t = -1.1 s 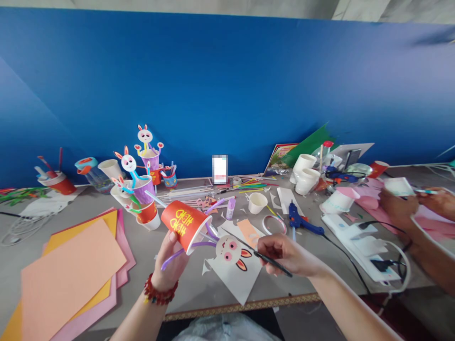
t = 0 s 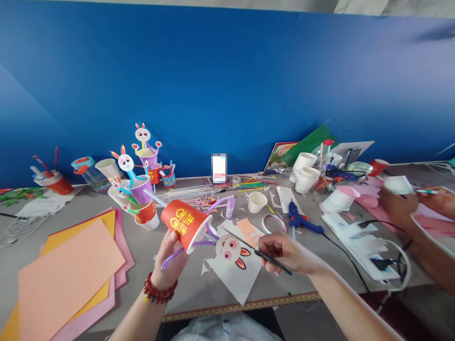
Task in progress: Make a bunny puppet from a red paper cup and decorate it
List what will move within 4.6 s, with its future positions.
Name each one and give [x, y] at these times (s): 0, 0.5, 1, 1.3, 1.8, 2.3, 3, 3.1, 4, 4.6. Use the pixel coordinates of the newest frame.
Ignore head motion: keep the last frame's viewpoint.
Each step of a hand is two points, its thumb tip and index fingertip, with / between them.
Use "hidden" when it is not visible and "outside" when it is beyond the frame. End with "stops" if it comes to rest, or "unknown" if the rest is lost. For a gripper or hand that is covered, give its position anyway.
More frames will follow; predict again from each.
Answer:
red paper cup bunny puppet with purple arms: [186, 224] [186, 225] [186, 225] [186, 225] [186, 225] [186, 225] [189, 222] [190, 223] [221, 256] [206, 232]
black-handled scissors: [258, 253] [258, 253] [259, 253] [259, 253] [259, 254] [265, 249] [244, 245] [243, 246] [245, 257] [245, 257]
left hand: [171, 228]/[183, 214] [173, 228]/[184, 215] [172, 227]/[183, 214] [173, 229]/[184, 215] [171, 229]/[182, 214] [172, 230]/[183, 215] [181, 228]/[190, 216] [182, 229]/[190, 217] [177, 243]/[182, 229] [204, 235]/[205, 215]
right hand: [263, 267]/[270, 263] [263, 269]/[270, 264] [262, 266]/[271, 262] [265, 268]/[270, 264] [262, 270]/[273, 264] [265, 260]/[269, 257] [255, 255]/[253, 249] [254, 257]/[254, 251] [239, 263]/[226, 217] [225, 238]/[225, 216]

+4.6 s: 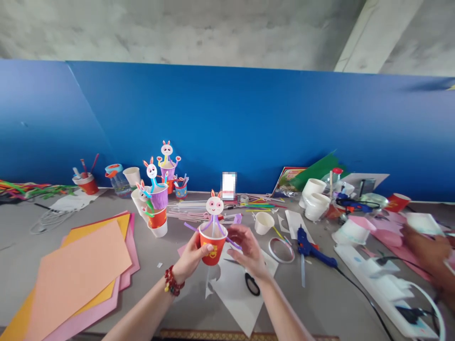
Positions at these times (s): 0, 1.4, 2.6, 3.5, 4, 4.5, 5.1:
red paper cup bunny puppet with purple arms: [213, 242] [213, 260] [221, 263] [217, 262] [214, 260] stops
left hand: [211, 244]/[212, 226] [214, 263]/[218, 238] [207, 243]/[215, 241] [207, 241]/[209, 237] [206, 238]/[217, 236] [205, 238]/[218, 238] [202, 238]/[220, 244]
right hand: [230, 250]/[232, 228] [233, 253]/[227, 247] [236, 248]/[232, 245] [234, 253]/[231, 249] [232, 254]/[229, 250] stops

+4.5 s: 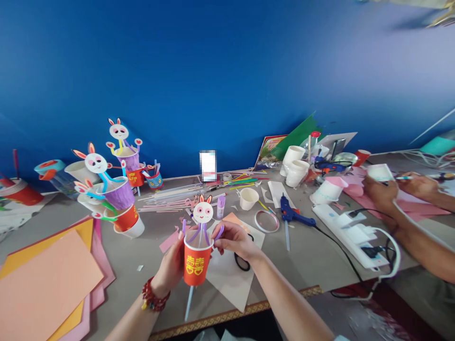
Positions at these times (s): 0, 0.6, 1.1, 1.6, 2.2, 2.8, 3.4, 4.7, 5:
blue hot glue gun: [290, 214] [290, 214] [290, 214] [290, 214] [290, 214] [290, 214] [290, 214] hidden [321, 200]
left hand: [184, 232]/[201, 227] [181, 233]/[204, 232] [181, 234]/[206, 232] [177, 238]/[204, 230] [174, 233]/[205, 235] [170, 235]/[203, 234] [168, 237]/[200, 233] [171, 239]/[199, 231] [172, 239]/[200, 231]
right hand: [215, 243]/[214, 239] [213, 243]/[211, 237] [213, 247]/[213, 238] [216, 245]/[213, 238] [214, 243]/[214, 239] [213, 247]/[214, 242] [213, 243]/[211, 228] unknown

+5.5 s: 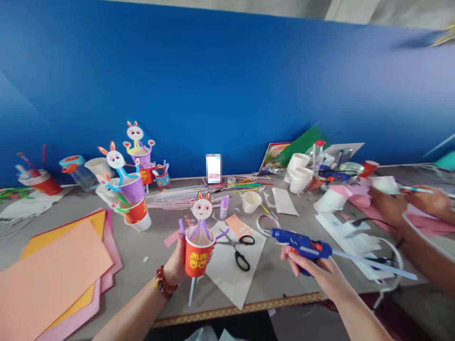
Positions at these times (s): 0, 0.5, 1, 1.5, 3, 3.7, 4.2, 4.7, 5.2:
red paper cup bunny puppet with purple arms: [199, 252] [198, 252] [194, 255] [193, 255] [192, 256] [192, 253] [197, 255] [193, 253] [190, 249]
blue hot glue gun: [301, 245] [255, 256] [251, 249] [247, 251] [247, 251] [251, 247] [285, 216] [291, 221] [291, 221]
right hand: [290, 251]/[286, 256] [248, 266]/[245, 270] [243, 258]/[241, 257] [240, 257]/[240, 254] [241, 254]/[242, 252] [242, 255]/[242, 254] [283, 224]/[285, 216] [302, 225]/[300, 210] [211, 241]/[212, 241]

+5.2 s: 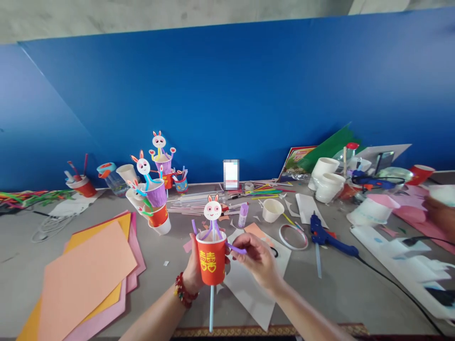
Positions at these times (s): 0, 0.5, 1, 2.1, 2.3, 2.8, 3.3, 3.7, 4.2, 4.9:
red paper cup bunny puppet with purple arms: [212, 257] [217, 257] [219, 257] [221, 250] [221, 253] [221, 256] [219, 256] [218, 252] [218, 253] [219, 255]
left hand: [196, 232]/[221, 235] [200, 232]/[227, 237] [201, 232]/[229, 239] [205, 239]/[214, 231] [206, 247]/[216, 231] [209, 258]/[216, 234] [208, 263]/[215, 235] [210, 261]/[213, 231] [209, 271]/[214, 228] [214, 275]/[213, 224]
right hand: [234, 250]/[235, 250] [236, 242]/[237, 242] [238, 243]/[238, 243] [239, 234]/[236, 236] [238, 236]/[236, 239] [237, 235]/[235, 240] [238, 238]/[231, 236] [229, 261]/[233, 228] [227, 258]/[228, 234] [230, 259]/[230, 237]

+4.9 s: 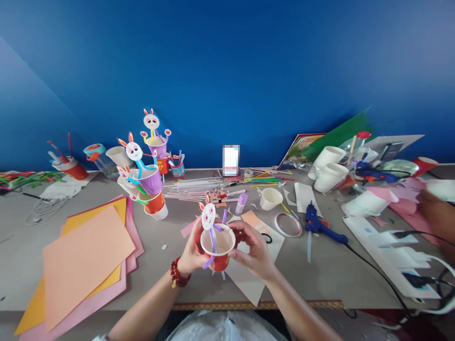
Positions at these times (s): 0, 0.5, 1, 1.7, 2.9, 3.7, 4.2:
red paper cup bunny puppet with purple arms: [218, 247] [210, 237] [212, 239] [215, 237] [218, 238] stops
blue hot glue gun: [316, 224] [317, 222] [315, 223] [347, 235] [272, 275] stops
left hand: [212, 267]/[211, 215] [208, 248]/[192, 209] [211, 248]/[196, 209] [216, 258]/[196, 207] [221, 268]/[197, 208] stops
right hand: [229, 252]/[229, 229] [321, 227]/[318, 218] [323, 230]/[317, 219] [322, 235]/[317, 233] [269, 280]/[268, 276] stops

